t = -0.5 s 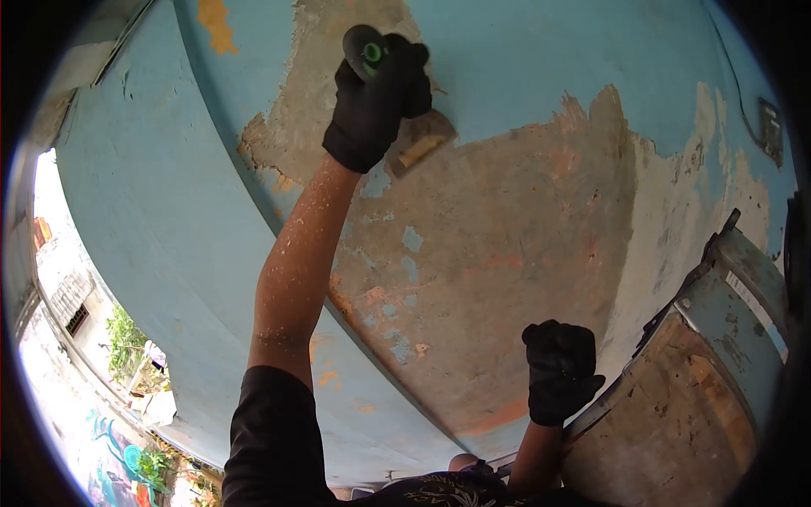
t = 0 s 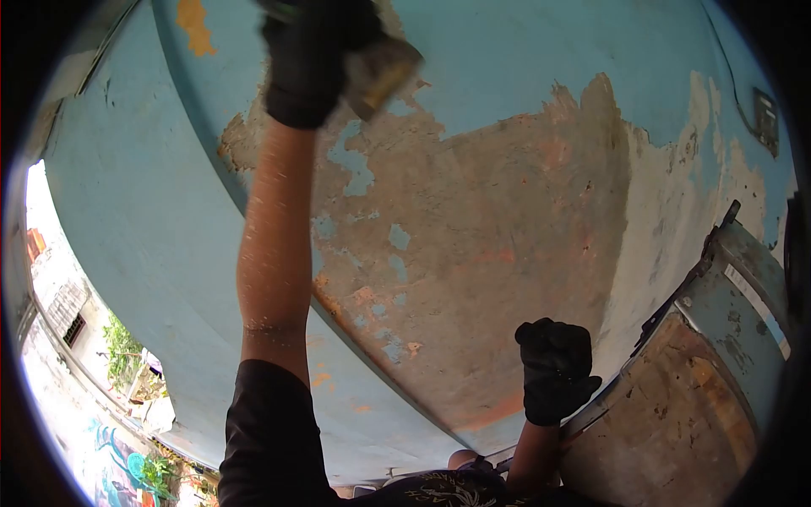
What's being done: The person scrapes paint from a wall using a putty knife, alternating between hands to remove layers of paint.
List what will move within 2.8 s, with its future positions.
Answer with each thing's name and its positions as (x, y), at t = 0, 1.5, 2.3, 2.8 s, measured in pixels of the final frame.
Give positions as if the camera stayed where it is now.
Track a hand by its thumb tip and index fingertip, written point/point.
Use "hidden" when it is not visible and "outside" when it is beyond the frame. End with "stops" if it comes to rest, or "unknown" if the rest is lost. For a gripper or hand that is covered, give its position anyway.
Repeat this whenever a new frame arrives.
putty knife with green and black handle: (352, 53) (381, 53) (450, 280) (529, 248)
left hand: (308, 2)/outside outside (457, 291)/(446, 241) (340, 323)/(296, 279)
right hand: (602, 382)/(552, 332) (618, 388)/(563, 337) (568, 346)/(537, 297) (657, 227)/(608, 223)

